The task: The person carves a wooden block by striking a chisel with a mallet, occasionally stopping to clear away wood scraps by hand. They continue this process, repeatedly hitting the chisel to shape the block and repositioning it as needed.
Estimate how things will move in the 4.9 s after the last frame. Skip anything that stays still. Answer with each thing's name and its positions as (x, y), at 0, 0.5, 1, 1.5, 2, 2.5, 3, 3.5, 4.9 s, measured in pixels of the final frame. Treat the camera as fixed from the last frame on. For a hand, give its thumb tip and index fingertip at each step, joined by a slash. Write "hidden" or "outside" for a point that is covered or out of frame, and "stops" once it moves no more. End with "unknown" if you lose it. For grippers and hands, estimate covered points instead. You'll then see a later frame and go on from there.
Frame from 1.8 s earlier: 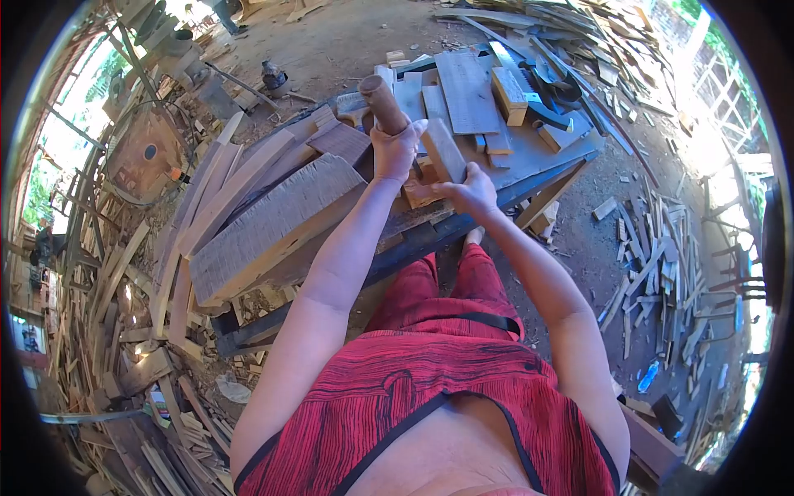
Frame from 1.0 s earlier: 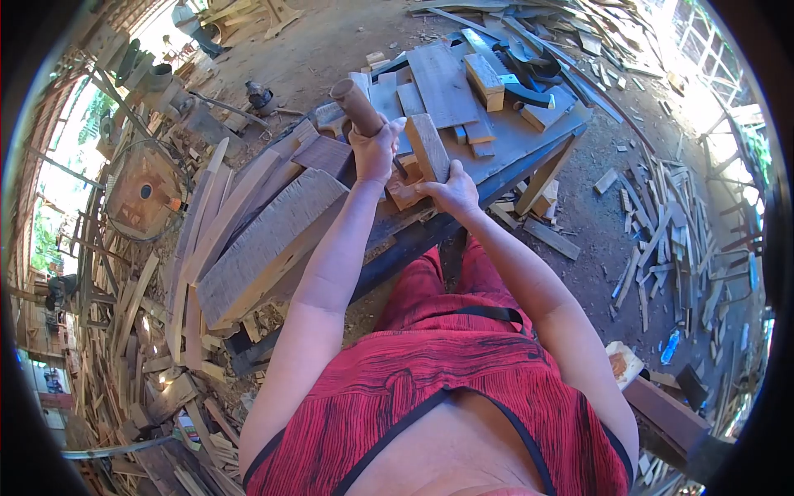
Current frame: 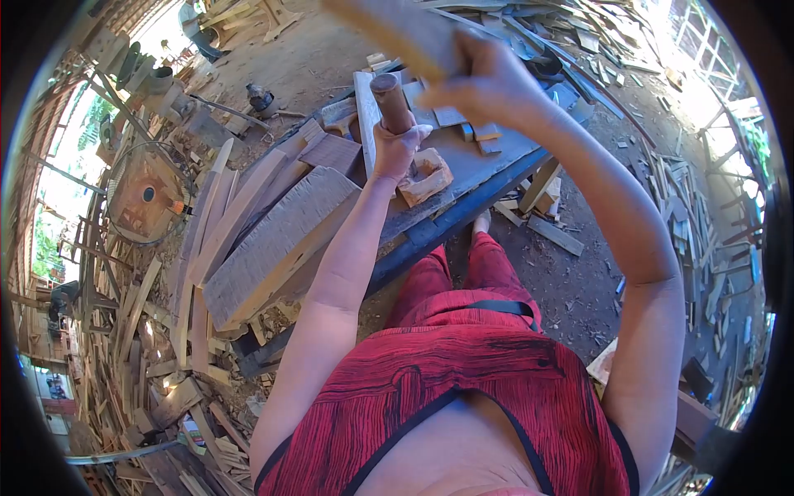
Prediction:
wooden-handled chisel: (397, 122) (387, 124) (352, 146) (394, 115) (387, 115) (411, 115) (410, 120) (375, 128) (385, 110)
rectangular wooden mallet block: (399, 33) (414, 81) (435, 141) (438, 141) (437, 141) (409, 66) (423, 45) (428, 142) (440, 140)
left hand: (427, 129)/(415, 129) (418, 127)/(405, 129) (367, 123)/(358, 136) (425, 121)/(413, 119) (418, 122)/(405, 122) (438, 133)/(428, 132) (439, 139)/(427, 137) (407, 124)/(394, 130) (414, 102)/(403, 109)
right hand: (426, 97)/(438, 65) (434, 134)/(452, 109) (432, 177)/(456, 164) (433, 175)/(457, 165) (433, 174)/(455, 165) (446, 114)/(457, 84) (456, 105)/(466, 74) (428, 176)/(450, 162) (438, 171)/(453, 163)

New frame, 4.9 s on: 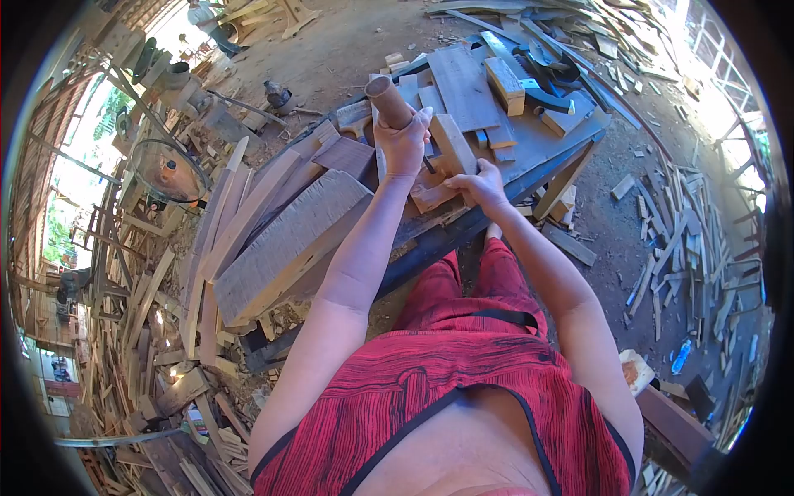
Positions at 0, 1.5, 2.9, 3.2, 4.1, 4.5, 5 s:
wooden-handled chisel: (397, 118) (416, 117) (384, 128) (388, 125) (420, 117) (425, 116) (433, 113)
rectangular wooden mallet block: (454, 148) (412, 74) (448, 150) (451, 151) (506, 33) (489, 22) (456, 71)
left hand: (426, 110)/(415, 117) (443, 117)/(429, 117) (407, 116)/(392, 118) (415, 116)/(403, 120) (451, 125)/(439, 124) (453, 125)/(443, 127) (460, 128)/(450, 129)
right hand: (450, 179)/(466, 171) (437, 110)/(457, 83) (446, 186)/(472, 175) (447, 187)/(474, 175) (474, 59)/(495, 42) (463, 57)/(473, 34) (487, 120)/(498, 86)

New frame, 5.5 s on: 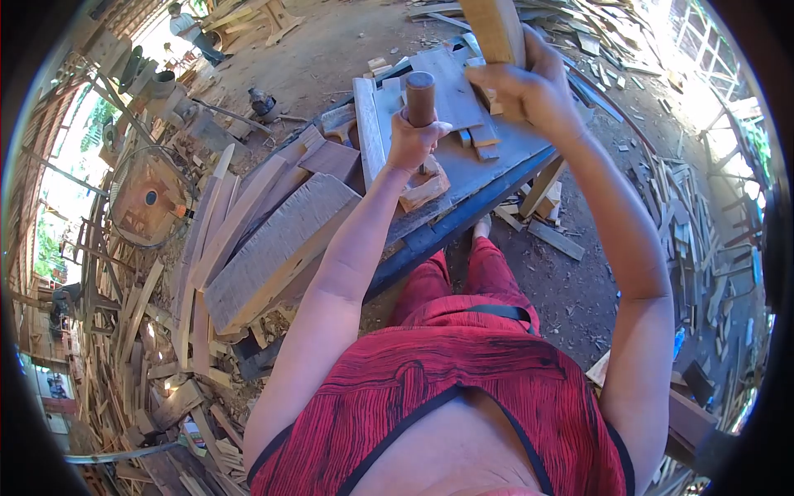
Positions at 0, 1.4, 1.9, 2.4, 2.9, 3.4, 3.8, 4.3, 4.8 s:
wooden-handled chisel: (419, 114) (393, 120) (401, 118) (424, 120) (405, 125) (371, 131) (361, 128) (379, 122) (392, 122)
rectangular wooden mallet block: (498, 37) (438, 149) (459, 92) (467, 8) (450, 90) (429, 147) (430, 147) (434, 147) (387, 77)
left hand: (447, 125)/(436, 128) (423, 119)/(412, 120) (431, 122)/(419, 123) (449, 133)/(438, 131) (435, 130)/(424, 130) (393, 115)/(379, 123) (381, 112)/(370, 121) (406, 114)/(394, 120) (414, 118)/(402, 120)
right hand: (474, 79)/(480, 60) (432, 181)/(458, 173) (458, 137)/(468, 124) (474, 83)/(478, 51) (463, 144)/(476, 122) (428, 183)/(453, 171) (429, 182)/(452, 173) (433, 178)/(450, 170) (419, 124)/(434, 90)

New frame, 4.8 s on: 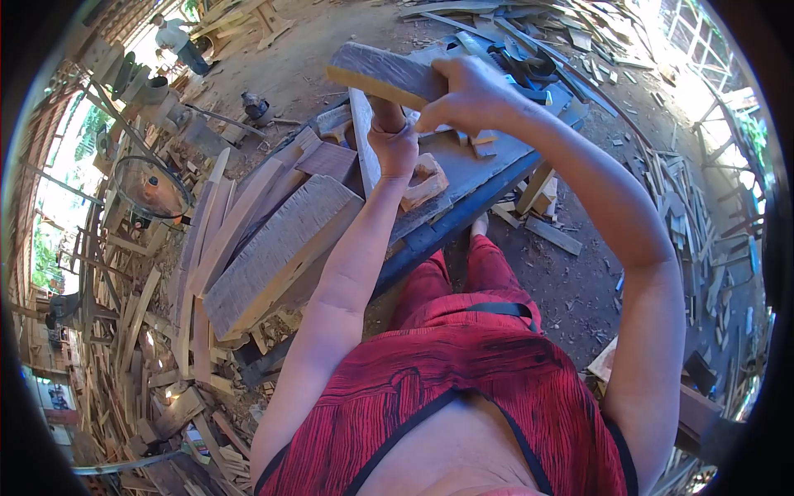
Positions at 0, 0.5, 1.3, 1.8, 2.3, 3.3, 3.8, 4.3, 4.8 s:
wooden-handled chisel: (391, 122) (394, 121) (375, 127) (371, 118) (398, 120) (414, 123) (398, 127) (389, 135) (391, 121)
rectangular wooden mallet block: (387, 76) (406, 31) (433, 147) (434, 148) (438, 151) (453, 44) (445, 122) (436, 148) (436, 148)
left hand: (413, 117)/(400, 119) (422, 122)/(407, 122) (404, 130)/(393, 125) (399, 106)/(388, 111) (428, 118)/(417, 119) (442, 130)/(430, 126) (429, 126)/(417, 128) (407, 120)/(393, 123) (414, 110)/(404, 113)
right hand: (421, 122)/(434, 88) (423, 92)/(435, 66) (429, 182)/(454, 173) (428, 182)/(454, 174) (429, 182)/(454, 175) (463, 104)/(465, 73) (443, 157)/(459, 148) (434, 178)/(457, 170) (434, 178)/(457, 169)

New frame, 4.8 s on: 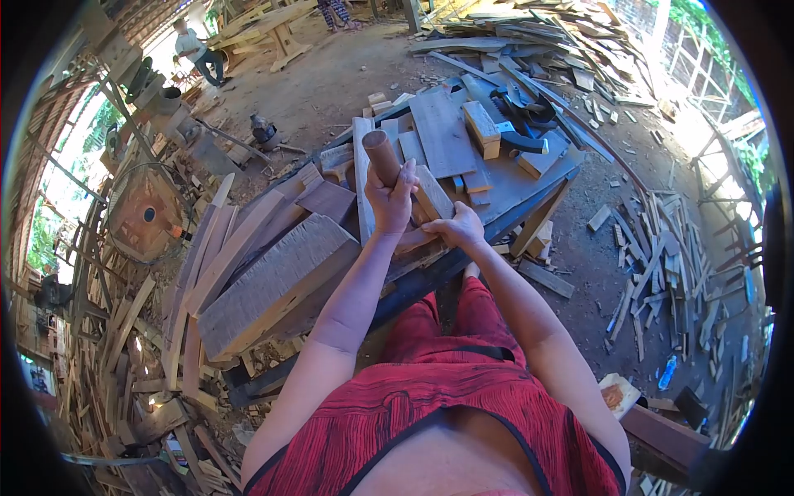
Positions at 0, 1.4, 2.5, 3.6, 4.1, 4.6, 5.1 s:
wooden-handled chisel: (388, 172) (408, 174) (399, 179) (396, 173) (413, 169) (423, 169) (405, 166)
rectangular wooden mallet block: (432, 196) (439, 198) (434, 195) (444, 182) (461, 100) (482, 103) (467, 152)
left hand: (411, 163)/(401, 165) (431, 174)/(418, 174) (425, 175)/(413, 180) (423, 172)/(410, 176) (436, 177)/(425, 181) (446, 182)/(434, 177) (432, 174)/(417, 175)
right hand: (428, 226)/(451, 217) (428, 226)/(452, 218) (429, 226)/(453, 218) (441, 209)/(455, 204) (481, 161)/(489, 132) (493, 157)/(504, 129) (470, 194)/(482, 179)

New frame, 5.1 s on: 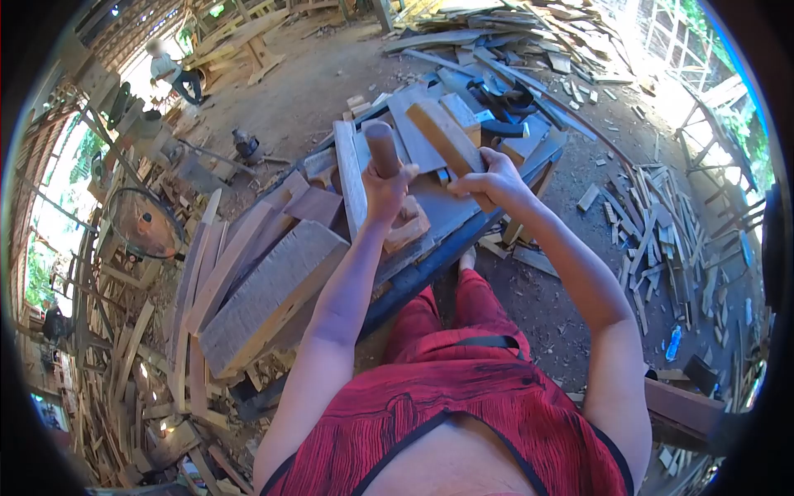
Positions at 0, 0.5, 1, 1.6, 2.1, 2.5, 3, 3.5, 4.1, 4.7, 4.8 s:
wooden-handled chisel: (387, 164) (344, 190) (370, 175) (396, 170) (345, 188) (253, 239) (259, 247) (257, 249) (259, 244) stops
rectangular wooden mallet block: (447, 143) (416, 189) (418, 189) (418, 134) (420, 160) (418, 188) stops
left hand: (414, 168)/(400, 171) (370, 176)/(358, 184) (398, 169)/(386, 172) (421, 176)/(408, 176) (356, 169)/(351, 179) (225, 222)/(239, 231) (231, 244)/(249, 241) (231, 245)/(248, 240) (234, 240)/(250, 237) (238, 237)/(250, 235) (242, 236)/(250, 234)
right hand: (454, 184)/(465, 168) (411, 222)/(436, 212) (412, 223)/(438, 212) (445, 183)/(454, 155) (432, 204)/(444, 185) (421, 217)/(442, 204) stops

